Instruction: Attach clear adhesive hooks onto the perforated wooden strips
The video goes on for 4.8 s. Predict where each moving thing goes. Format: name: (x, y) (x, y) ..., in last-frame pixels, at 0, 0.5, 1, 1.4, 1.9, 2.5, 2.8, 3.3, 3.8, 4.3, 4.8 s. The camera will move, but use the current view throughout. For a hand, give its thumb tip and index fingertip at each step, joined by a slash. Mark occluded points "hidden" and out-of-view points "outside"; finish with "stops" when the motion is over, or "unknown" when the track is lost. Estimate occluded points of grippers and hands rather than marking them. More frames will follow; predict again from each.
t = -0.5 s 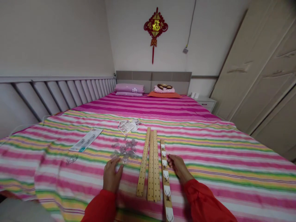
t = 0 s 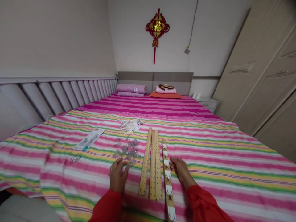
clear adhesive hook: (129, 163) (135, 170) (135, 167) (157, 172) (162, 179) (165, 183) (167, 178) (167, 164) (166, 142) stops
left hand: (127, 165)/(126, 163) (132, 171)/(130, 171) (132, 170)/(129, 170) (145, 179)/(148, 177) (152, 182)/(157, 183) (155, 182)/(159, 184) (157, 180)/(163, 183) (162, 158)/(163, 154) (165, 139)/(163, 137) (161, 137)/(161, 135) (160, 138)/(161, 135)
right hand: (169, 157)/(172, 160) (169, 158)/(171, 160) (172, 157)/(175, 161) (165, 166)/(162, 172) (166, 176)/(164, 170) (173, 174)/(170, 173) (169, 174)/(166, 177) (170, 163)/(170, 166) (168, 139)/(168, 141) (167, 138)/(168, 139) (166, 139)/(166, 140)

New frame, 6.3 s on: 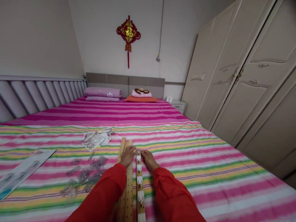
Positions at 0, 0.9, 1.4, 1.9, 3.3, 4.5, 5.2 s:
wooden strip with white hooks: (140, 179) (140, 179) (140, 180) hidden (189, 172) (193, 180) (193, 180)
perforated wooden strip: (129, 175) (129, 175) (129, 175) (129, 175) (129, 175) (131, 187) (138, 197)
clear adhesive hook: (138, 152) (178, 146) stops
left hand: (135, 151)/(136, 147) (86, 206)/(88, 197) (87, 205)/(90, 198) (89, 205)/(92, 198) (89, 207)/(92, 200) (89, 209)/(93, 202) (86, 209)/(89, 202)
right hand: (140, 151)/(141, 154) (164, 216)/(161, 215) outside unknown

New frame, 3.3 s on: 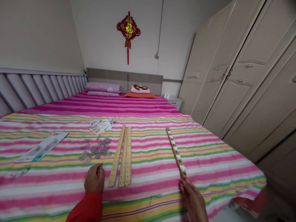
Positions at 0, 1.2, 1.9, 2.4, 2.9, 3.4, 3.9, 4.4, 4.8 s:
perforated wooden strip: (129, 153) (130, 155) (135, 158) stops
clear adhesive hook: hidden hidden hidden (91, 161) (89, 162) (105, 165) (128, 181) (135, 179) (135, 180)
left hand: (101, 167)/(102, 165) (101, 168)/(103, 166) (99, 168)/(100, 165) (100, 158)/(98, 160) (96, 161)/(95, 163) (106, 169)/(105, 168) (126, 180)/(124, 184) (135, 188)/(132, 190) (133, 182)/(132, 182)
right hand: (180, 182)/(183, 181) (130, 179)/(131, 181) (144, 184)/(142, 193) (145, 187)/(142, 195) (145, 187)/(142, 193) (147, 184)/(144, 189) (132, 185)/(134, 181) (137, 183)/(135, 188) (138, 183)/(137, 190)

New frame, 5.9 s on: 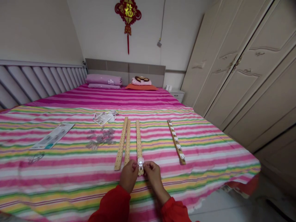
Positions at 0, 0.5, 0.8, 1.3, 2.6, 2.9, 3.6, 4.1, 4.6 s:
clear adhesive hook: hidden hidden hidden hidden hidden hidden (96, 151) (98, 149) (133, 165)
left hand: (138, 165)/(139, 166) (137, 166)/(138, 165) (136, 165)/(138, 163) (138, 157)/(139, 160) (108, 150)/(107, 149) unknown
right hand: (143, 163)/(143, 165) (143, 164)/(144, 166) (144, 161)/(144, 167) (142, 166)/(144, 172) (142, 167)/(143, 174) (144, 167)/(143, 174) (145, 164)/(144, 165) (142, 164)/(141, 165) (141, 161)/(137, 158)

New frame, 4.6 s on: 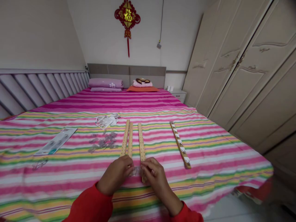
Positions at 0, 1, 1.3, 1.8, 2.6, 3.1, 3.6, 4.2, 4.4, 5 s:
clear adhesive hook: (136, 170) (144, 155) (144, 155) (143, 155) (143, 157) (143, 158) stops
left hand: (133, 166)/(132, 171) (142, 153)/(141, 152) (141, 153)/(142, 153) (140, 153)/(142, 153) (140, 155)/(143, 152) (142, 154)/(146, 157) (140, 155)/(143, 150) (136, 152)/(138, 151) (116, 148)/(118, 147) (110, 147)/(110, 147)
right hand: (144, 166)/(139, 164) (146, 156)/(147, 157) (147, 157)/(147, 157) (146, 157)/(146, 157) (146, 157)/(145, 151) (145, 157)/(141, 154) (146, 153)/(142, 150) (146, 154)/(143, 154) (146, 154)/(144, 154) (147, 154)/(146, 158)

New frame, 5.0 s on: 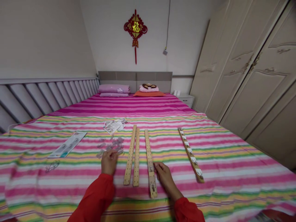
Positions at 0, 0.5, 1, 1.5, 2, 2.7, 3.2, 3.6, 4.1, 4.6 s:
clear adhesive hook: (112, 153) (112, 159) (113, 159) (130, 158) (148, 164) (150, 162) (150, 155) stops
left hand: (117, 153)/(117, 152) (114, 159)/(113, 157) (114, 160)/(114, 160) (127, 155)/(126, 155) (148, 159)/(147, 159) (150, 155)/(149, 156) (150, 154)/(148, 151) (148, 154)/(148, 152) stops
right hand: (155, 163)/(153, 167) (155, 163)/(154, 168) (155, 163)/(154, 167) (157, 162)/(155, 163) (152, 163)/(151, 163) (152, 162)/(153, 162) (153, 156)/(154, 156) stops

